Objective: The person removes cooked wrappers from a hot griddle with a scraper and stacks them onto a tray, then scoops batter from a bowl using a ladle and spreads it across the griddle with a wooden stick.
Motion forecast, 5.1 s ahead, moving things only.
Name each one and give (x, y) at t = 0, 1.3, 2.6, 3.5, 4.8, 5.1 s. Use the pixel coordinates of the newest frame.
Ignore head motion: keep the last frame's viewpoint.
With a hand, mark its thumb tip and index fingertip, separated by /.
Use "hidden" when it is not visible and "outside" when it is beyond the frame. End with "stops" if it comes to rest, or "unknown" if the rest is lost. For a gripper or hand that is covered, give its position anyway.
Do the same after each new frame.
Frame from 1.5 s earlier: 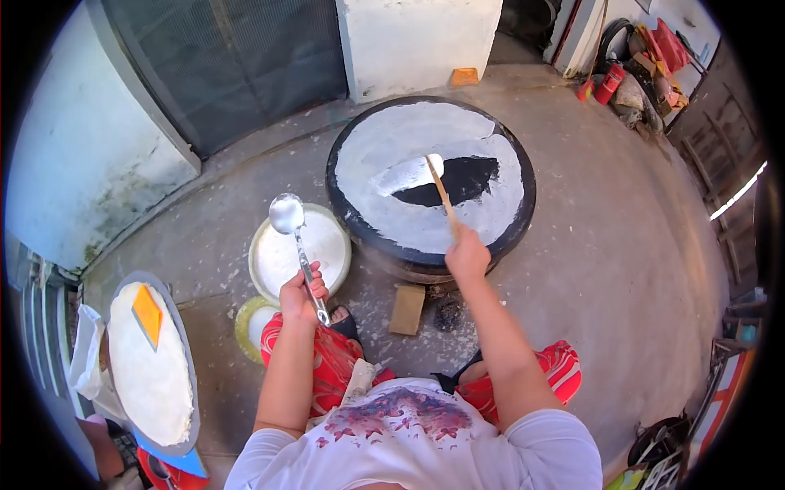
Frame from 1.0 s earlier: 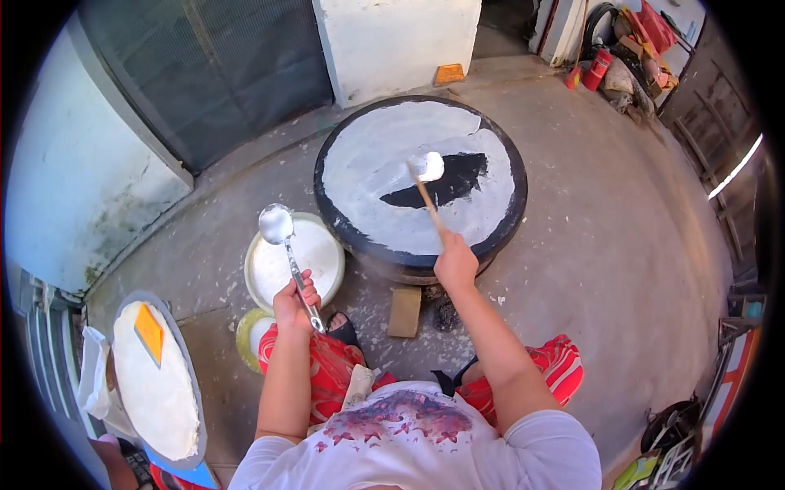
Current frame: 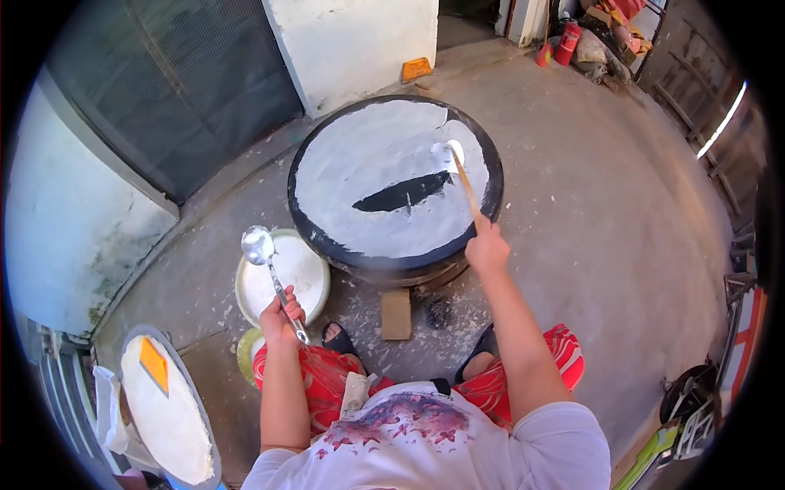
metal ladle: (272, 274) (274, 276) (268, 281) (269, 282) (359, 259) (306, 249)
wooden spreading stick: (466, 185) (422, 212) (434, 223) (458, 234) (396, 255) (391, 286)
left hand: (276, 295)/(289, 287) (277, 295)/(290, 288) (271, 301)/(282, 295) (272, 301)/(284, 296) (356, 282)/(370, 282) (292, 288)/(313, 275)
right hand: (482, 238)/(483, 219) (456, 241)/(452, 231) (458, 278)/(454, 257) (487, 270)/(482, 259) (424, 298)/(420, 282) (415, 310)/(414, 301)

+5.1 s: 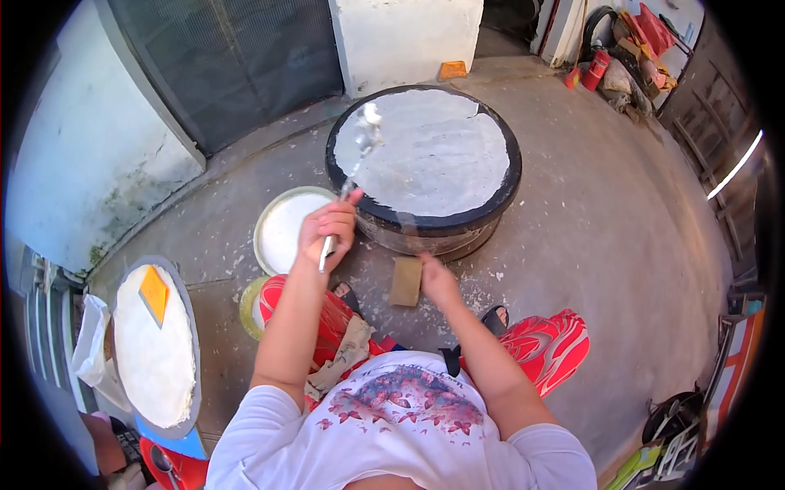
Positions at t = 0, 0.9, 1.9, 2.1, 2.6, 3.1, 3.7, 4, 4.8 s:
metal ladle: (353, 175) (295, 268) stops
wooden spreading stick: (413, 238) (454, 225) (412, 198) (409, 195) (428, 203) (429, 212) (430, 217) (434, 209) (487, 210)
left hand: (336, 201)/(358, 191) (261, 262)/(269, 268) (342, 176)/(348, 177) (343, 173)/(349, 174) (380, 191)/(383, 191) (390, 180)/(382, 172) (321, 310)/(306, 290) (315, 314)/(302, 295) (319, 329)/(301, 298)
right hand: (433, 262)/(432, 257) (453, 280)/(461, 250) (429, 228)/(428, 216) (425, 220)/(423, 210) (439, 222)/(440, 213) (439, 222)/(437, 215) (441, 234)/(441, 221) (451, 238)/(450, 226) (494, 235)/(489, 227)

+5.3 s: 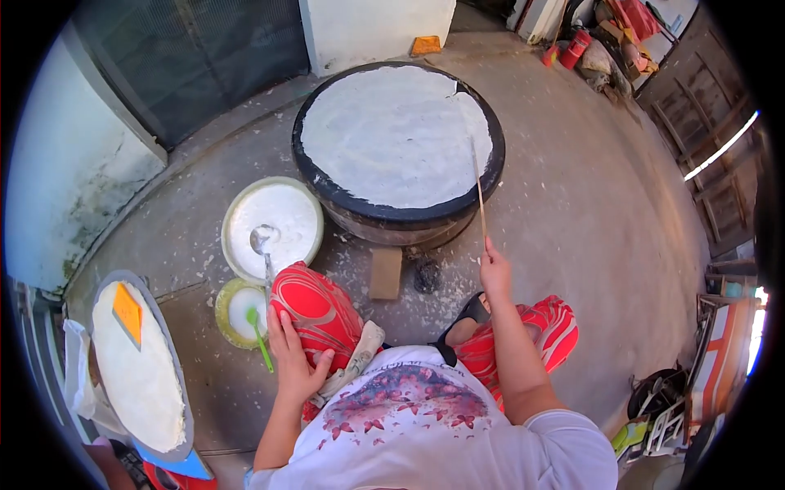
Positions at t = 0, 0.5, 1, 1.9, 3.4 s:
wooden spreading stick: (480, 201) (475, 222) (456, 214) (432, 196) (417, 146)
right hand: (486, 253)/(486, 240) (479, 272)/(477, 259) (468, 279)/(467, 262) (447, 229)/(443, 218) (428, 173)/(425, 163)

